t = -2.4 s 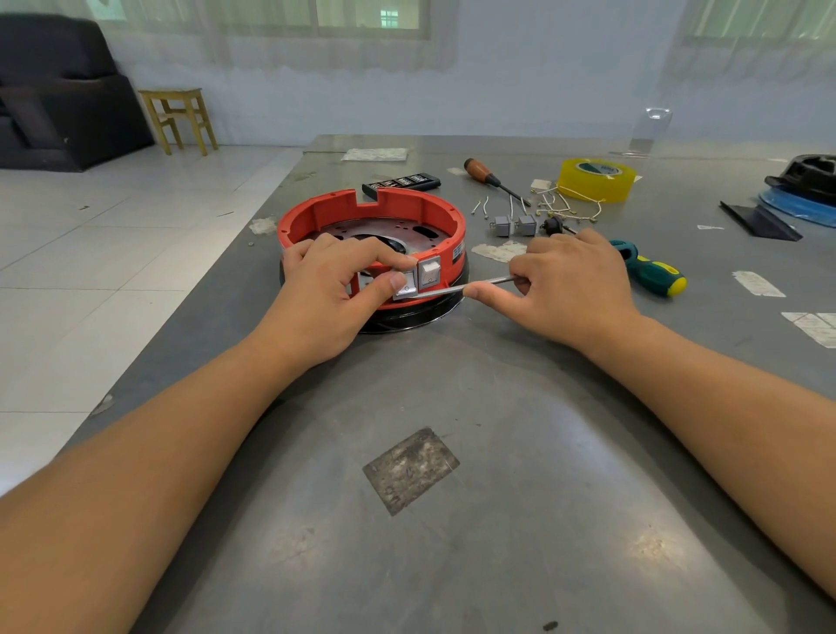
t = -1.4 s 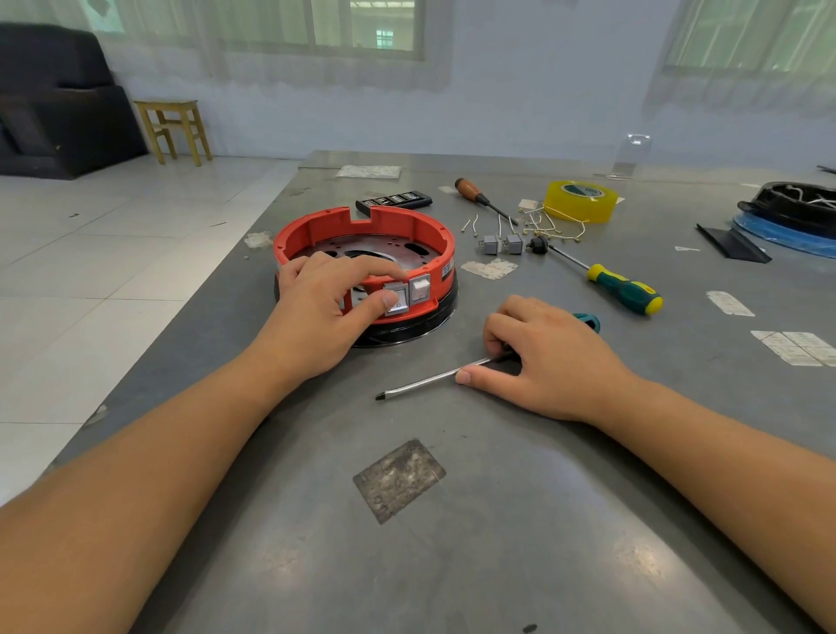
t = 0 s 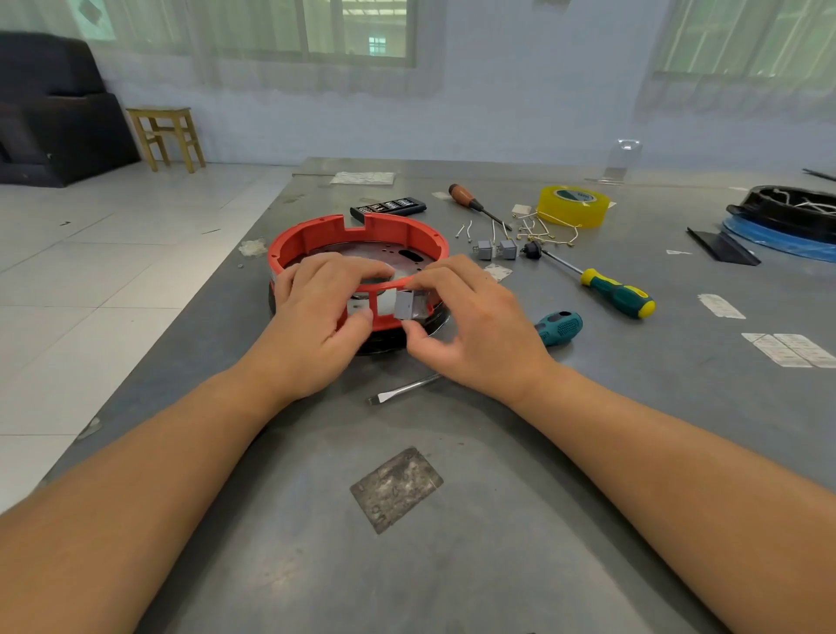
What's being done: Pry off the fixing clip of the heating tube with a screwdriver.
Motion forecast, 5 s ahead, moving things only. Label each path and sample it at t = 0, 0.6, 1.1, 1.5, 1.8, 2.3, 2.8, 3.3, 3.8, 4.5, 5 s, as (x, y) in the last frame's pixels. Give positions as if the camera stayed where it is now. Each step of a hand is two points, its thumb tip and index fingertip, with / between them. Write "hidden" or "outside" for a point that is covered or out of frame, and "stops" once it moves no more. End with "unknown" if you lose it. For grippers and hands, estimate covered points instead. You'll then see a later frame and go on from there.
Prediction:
round red housing with black metal base: (359, 272) (357, 267) (353, 265) (350, 260) (351, 259) (352, 259) (345, 262) (344, 268) stops
teal-handled flathead screwdriver: (503, 349) (503, 349) (503, 349) (503, 349) (503, 349) (503, 349) (512, 363) (512, 358) (519, 322) (510, 318) (510, 317)
small gray fixing clip: (408, 305) (423, 308) (494, 248) (453, 244) (459, 250) (466, 249) stops
left hand: (362, 308)/(388, 273) (403, 322)/(403, 299) (394, 310)/(401, 275) (390, 305)/(399, 271) (391, 304)/(400, 271) (392, 304)/(400, 270) (368, 306)/(367, 263) (371, 290)/(364, 271) stops
right hand: (414, 318)/(415, 283) (421, 321)/(424, 294) (487, 254)/(493, 242) (449, 245)/(456, 232) (461, 250)/(464, 240) (480, 262)/(479, 263) (482, 331)/(494, 343) (485, 362)/(504, 353) (503, 319)/(516, 330) (499, 315)/(505, 319) (498, 315)/(511, 320)

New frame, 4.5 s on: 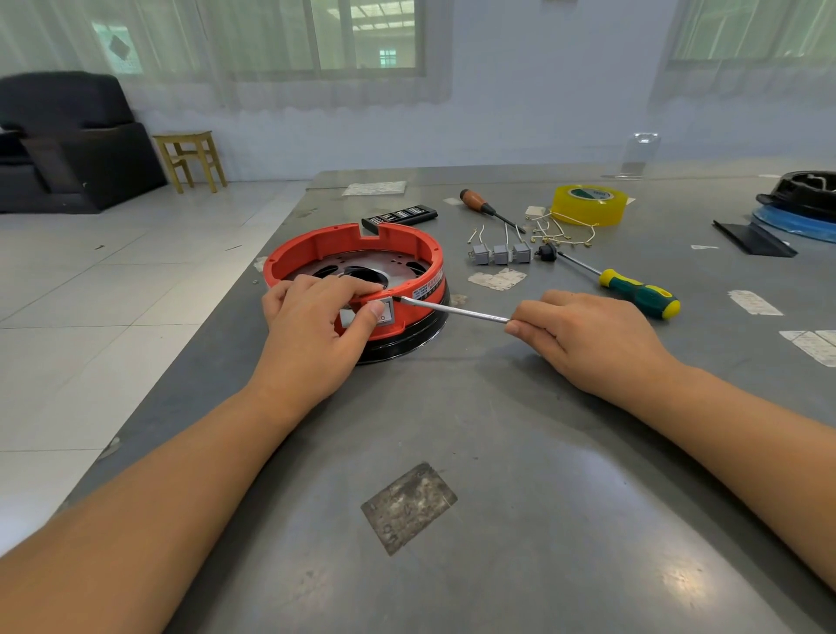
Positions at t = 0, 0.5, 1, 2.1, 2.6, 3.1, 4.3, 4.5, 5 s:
teal-handled flathead screwdriver: (525, 324) (525, 323) (521, 310) (498, 286) (490, 281) (515, 302) (499, 291) (495, 284) (495, 282)
left hand: (374, 296)/(380, 285) (375, 299)/(380, 283) (375, 297)/(382, 286) (371, 301)/(377, 289) (369, 309)/(385, 298) stops
right hand: (512, 322)/(520, 325) (511, 322)/(526, 327) (511, 307)/(526, 317) (468, 289)/(501, 298) (464, 283)/(491, 288) (484, 302)/(522, 324) (463, 296)/(510, 308) (460, 292)/(504, 297) (464, 289)/(505, 292)

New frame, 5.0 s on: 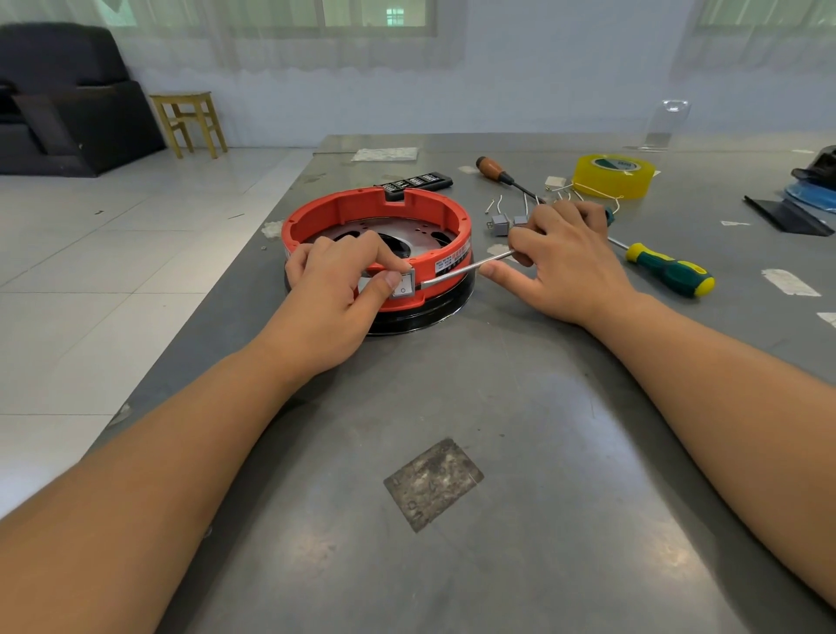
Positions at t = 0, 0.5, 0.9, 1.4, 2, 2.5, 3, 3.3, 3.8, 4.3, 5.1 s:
teal-handled flathead screwdriver: (520, 252) (530, 261) (528, 251) (524, 269) (515, 263) (522, 278) (549, 303) (530, 341) stops
small gray fixing clip: (404, 282) (404, 282) (404, 282) (404, 282) (404, 282) (404, 282) (404, 282) (404, 282) (404, 282) (411, 288) (443, 277)
left hand: (390, 269)/(402, 266) (388, 268)/(405, 266) (388, 267)/(404, 265) (390, 269)/(404, 266) (389, 271)/(406, 264) (391, 266)/(405, 259) (389, 264)/(406, 256) (387, 265)/(404, 252) (395, 266)/(401, 248) (399, 271)/(394, 248) (419, 290)/(420, 261)
right hand: (487, 258)/(529, 263) (485, 271)/(538, 280) (488, 260)/(540, 264) (480, 272)/(530, 286) (472, 272)/(513, 277) (481, 282)/(523, 297) (516, 309)/(535, 311) (486, 354)/(523, 341) (422, 311)/(445, 268) (406, 296)/(405, 259) (436, 295)/(442, 252)

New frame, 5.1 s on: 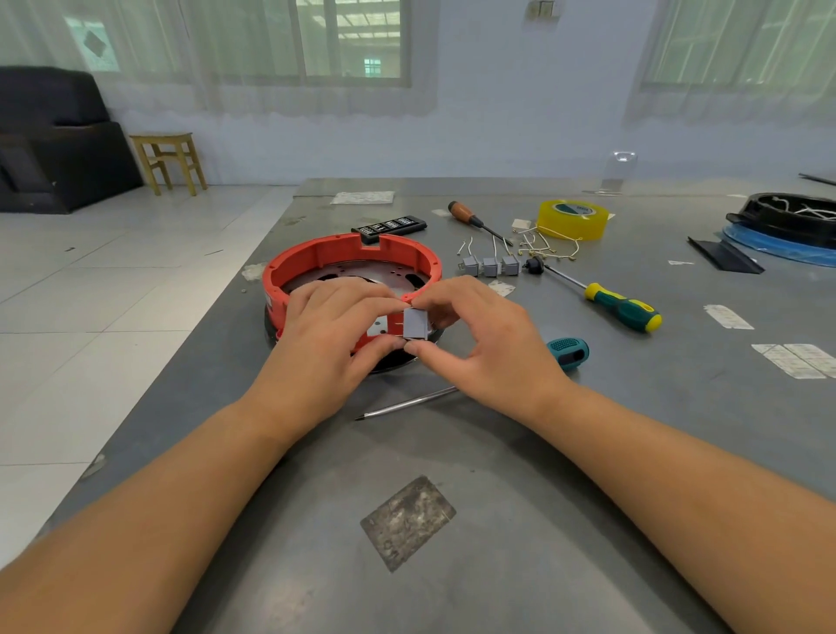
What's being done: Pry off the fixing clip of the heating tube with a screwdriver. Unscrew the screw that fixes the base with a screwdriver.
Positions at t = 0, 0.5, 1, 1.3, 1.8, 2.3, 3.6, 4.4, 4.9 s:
round red housing with black metal base: (353, 290) (349, 288) (344, 284) (344, 285) (345, 288) (351, 290) (387, 207) (417, 234) (415, 207)
teal-handled flathead screwdriver: (494, 379) (494, 379) (494, 379) (494, 379) (504, 373) (562, 343) (555, 310) stops
small gray fixing clip: (415, 323) (487, 264) (445, 269) (447, 267) (447, 267) (447, 267) (447, 267) hidden hidden
left hand: (394, 335)/(395, 307) (384, 322)/(384, 298) (374, 318)/(375, 292) (374, 317)/(375, 292) (381, 330)/(371, 298) (393, 344)/(371, 299) (329, 245)/(318, 217) (356, 279)/(375, 278) (409, 298)/(399, 281)
right hand: (410, 340)/(415, 300) (478, 273)/(482, 254) (440, 268)/(442, 256) (442, 267)/(447, 249) (489, 376)/(490, 362) (551, 345)/(555, 341) (474, 302)/(483, 275) (489, 292)/(487, 279) (480, 274)/(483, 259)

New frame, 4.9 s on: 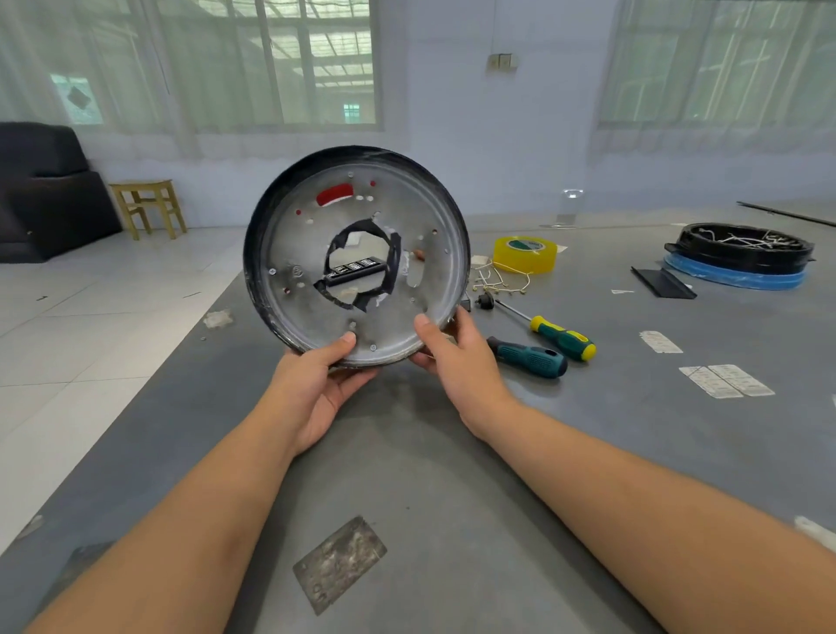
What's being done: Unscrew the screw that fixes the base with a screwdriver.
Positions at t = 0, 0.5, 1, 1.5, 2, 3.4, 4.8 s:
round red housing with black metal base: (357, 258) (344, 263) (349, 266) (318, 264) (338, 245) (317, 241) (330, 264)
green and yellow screwdriver: (545, 328) (545, 328) (553, 329) (490, 305) (392, 331) (384, 371) (384, 339)
small metal screw: (374, 346) (374, 346) (374, 346) (374, 346) (374, 346) (374, 346) (324, 343)
left hand: (356, 341)/(349, 324) (346, 344)/(337, 328) (346, 344)/(327, 326) (330, 341)/(312, 325) (325, 313)/(321, 309) (304, 312)/(302, 314) (302, 315)/(290, 317)
right hand: (419, 316)/(422, 302) (523, 287)/(521, 300) (552, 330)/(549, 324) (492, 316)/(482, 296) (412, 351)/(389, 348) (396, 377)/(376, 385) (413, 344)/(429, 317)

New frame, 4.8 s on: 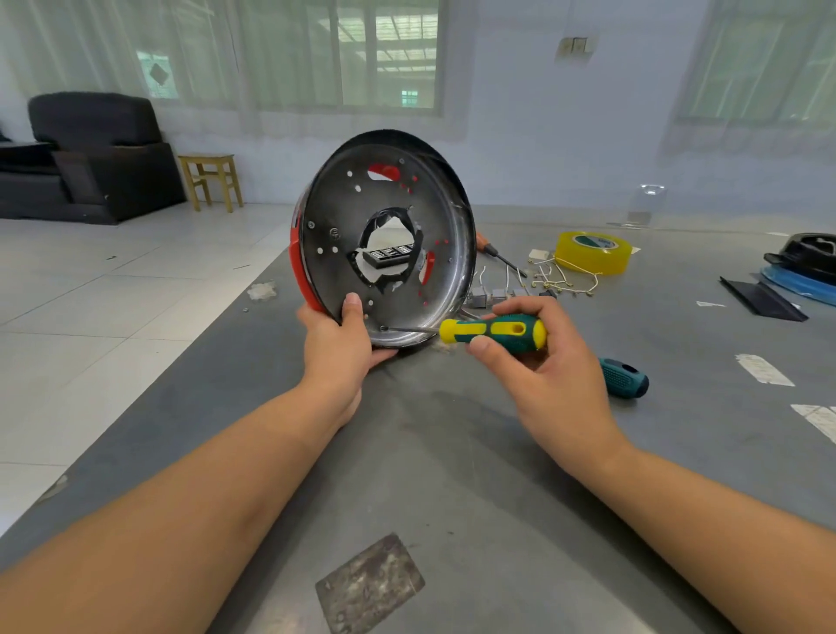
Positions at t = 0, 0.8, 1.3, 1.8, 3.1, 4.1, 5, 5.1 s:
green and yellow screwdriver: (462, 332) (453, 347) (457, 342) (457, 344) (456, 341) (464, 346) (473, 344) (475, 346)
right hand: (473, 340)/(495, 310) (485, 367)/(493, 307) (487, 342)/(509, 301) (483, 364)/(501, 310) (484, 358)/(500, 304) (490, 339)/(506, 307) (498, 345)/(512, 317) (504, 336)/(518, 315)

